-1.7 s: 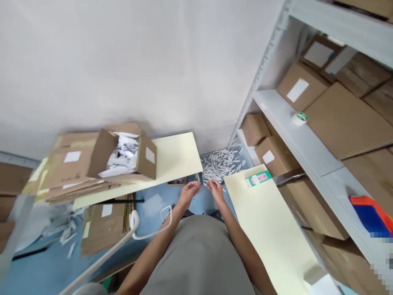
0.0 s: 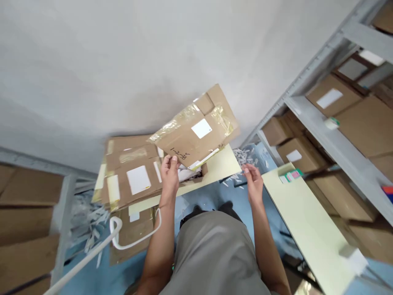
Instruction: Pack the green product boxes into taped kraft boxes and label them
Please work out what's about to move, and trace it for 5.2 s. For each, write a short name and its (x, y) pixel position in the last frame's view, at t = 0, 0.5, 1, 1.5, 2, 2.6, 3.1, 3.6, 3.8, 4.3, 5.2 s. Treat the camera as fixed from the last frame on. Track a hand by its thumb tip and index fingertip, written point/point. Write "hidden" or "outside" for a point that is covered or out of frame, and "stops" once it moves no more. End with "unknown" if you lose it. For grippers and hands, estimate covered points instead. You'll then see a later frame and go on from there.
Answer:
small kraft cardboard box: (195, 131) (284, 186) (311, 205) (308, 208) (302, 208) (299, 211) (296, 210) (297, 208) (301, 211) stops
orange and blue tape dispenser: (389, 193) (389, 193) (389, 193) (389, 193) (389, 193) (389, 193) (389, 193) (389, 193) (389, 193) (392, 193) (335, 209)
left hand: (177, 156)/(175, 159) (274, 175)/(268, 174) (305, 189)/(303, 188) (310, 190)/(306, 191) (310, 200)/(309, 193) (310, 206)/(303, 198) (306, 201)/(304, 201) (306, 198)/(308, 198) (330, 194)/(333, 196) (377, 198)/(380, 201) (338, 202)/(327, 201)
right hand: (246, 169)/(245, 165) (315, 213)/(320, 211) (340, 230)/(338, 230) (335, 226)/(328, 219) (332, 220)/(325, 217) (337, 225)/(323, 220) (326, 222)/(319, 222) (325, 216)/(322, 217) (360, 209)/(358, 207) (386, 194)/(392, 191) (340, 210)/(326, 207)

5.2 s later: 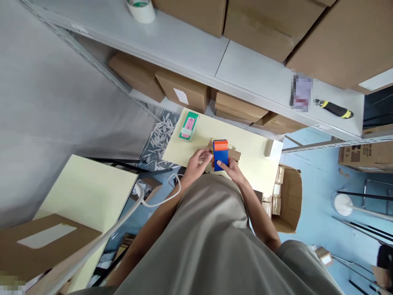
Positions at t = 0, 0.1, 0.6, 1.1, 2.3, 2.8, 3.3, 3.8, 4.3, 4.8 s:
orange and blue tape dispenser: (220, 155) (218, 158) (220, 164) (220, 161) (224, 155) (226, 156) (237, 159) (265, 172) (253, 169) (250, 162)
left hand: (211, 154)/(211, 152) (207, 147)/(210, 149) (213, 152)/(211, 153) (204, 151)/(204, 153) (206, 146)/(205, 151) (209, 145)/(207, 147) (217, 148)/(213, 148) (217, 149)/(213, 149) (215, 150)/(211, 149) (206, 144)/(204, 143)
right hand: (217, 161)/(215, 158) (217, 165)/(216, 162) (218, 169)/(220, 168) (220, 165)/(227, 167) (219, 156)/(228, 159) (222, 157)/(227, 158) (234, 161)/(239, 163) (260, 175)/(269, 177) (250, 171)/(255, 171) (244, 165)/(249, 166)

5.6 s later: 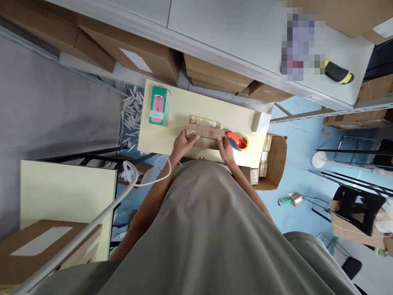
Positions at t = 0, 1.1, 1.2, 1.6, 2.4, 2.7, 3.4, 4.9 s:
small kraft cardboard box: (204, 134) (200, 134) (199, 134) (205, 126) (204, 139) (203, 149) (136, 185) (91, 207)
right hand: (219, 139)/(224, 135) (214, 142)/(216, 141) (217, 137)/(218, 135) (232, 131)/(222, 131) (218, 139)/(219, 136) (216, 148)/(219, 134) (140, 198)/(129, 171) (75, 206)/(64, 202)

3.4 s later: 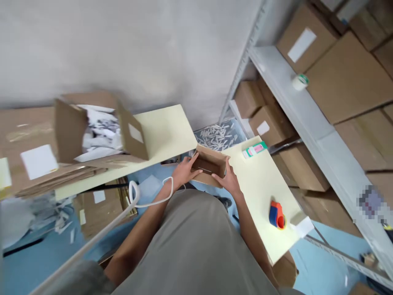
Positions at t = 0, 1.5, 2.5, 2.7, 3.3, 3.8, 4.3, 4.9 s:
small kraft cardboard box: (209, 166) (162, 146) (162, 146) (161, 146) (160, 145) (201, 156) (251, 177) (264, 181)
crumpled white filler paper: hidden (98, 130) (159, 141) (159, 141) (159, 141) (202, 155) (251, 177) (263, 180)
left hand: (201, 171)/(198, 154) (84, 126)/(91, 129) (99, 144)/(100, 149) (100, 147)/(100, 153) (153, 142)/(158, 143) (191, 156)/(196, 154) (237, 169)/(241, 168) (255, 161)/(254, 149)
right hand: (213, 174)/(227, 158) (176, 141)/(174, 134) (174, 140)/(172, 133) (175, 141)/(172, 133) (179, 146)/(173, 134) (215, 167)/(219, 155) (255, 195)/(263, 186) (271, 197)/(275, 191)

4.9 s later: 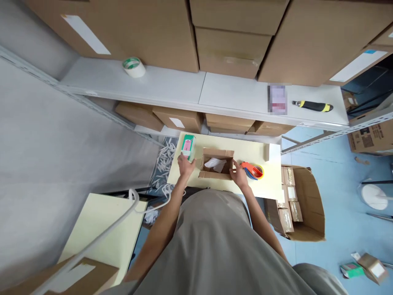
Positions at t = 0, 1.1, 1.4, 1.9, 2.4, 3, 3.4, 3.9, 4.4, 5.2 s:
small kraft cardboard box: (217, 164) (219, 165) (219, 165) (219, 165) (219, 163) (171, 193) (103, 257) (94, 261) (95, 257) (85, 265)
green product box with pink picture: (187, 146) (218, 161) (217, 163) (220, 164) (218, 165) (184, 185) (141, 221) (141, 217) (147, 211) (147, 211)
left hand: (195, 159)/(184, 151) (202, 169)/(208, 155) (201, 167)/(209, 156) (205, 168)/(211, 157) (203, 166)/(204, 160) (164, 201)/(166, 200) (109, 265)/(115, 258) outside outside (98, 256)/(102, 247)
right hand: (232, 170)/(232, 160) (233, 165)/(230, 149) (230, 170)/(228, 157) (231, 171)/(229, 159) (232, 167)/(234, 164) (196, 179)/(196, 180) (138, 217)/(142, 216) (121, 225)/(123, 222) (120, 222)/(122, 221) (107, 242)/(107, 234)

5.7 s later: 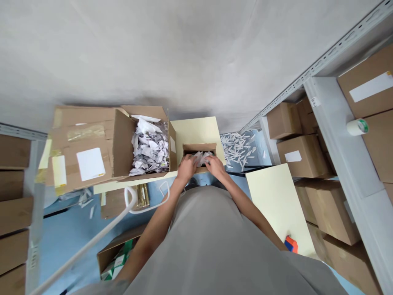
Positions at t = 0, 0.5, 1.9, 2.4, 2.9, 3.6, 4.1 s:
small kraft cardboard box: (200, 157) (199, 159) (295, 217) (293, 217) (300, 221) (294, 221) (294, 218)
orange and blue tape dispenser: (291, 244) (291, 244) (291, 244) (291, 244) (290, 249) (315, 250) (312, 233)
green product box with pink picture: (208, 158) (209, 159) (261, 198) hidden hidden hidden hidden
handful of white paper scraps: (200, 159) (199, 160) (288, 212) hidden hidden hidden hidden
left hand: (195, 162)/(197, 158) (192, 165)/(190, 158) (281, 209)/(289, 193) (283, 201)/(282, 201) (286, 212)/(294, 205) (282, 222)/(295, 213) (284, 222)/(292, 215)
right hand: (207, 162)/(204, 160) (216, 161)/(216, 161) (299, 231)/(294, 227) (289, 226)/(285, 222) (285, 246)/(289, 249) (318, 251)/(307, 249) (318, 237)/(307, 238)

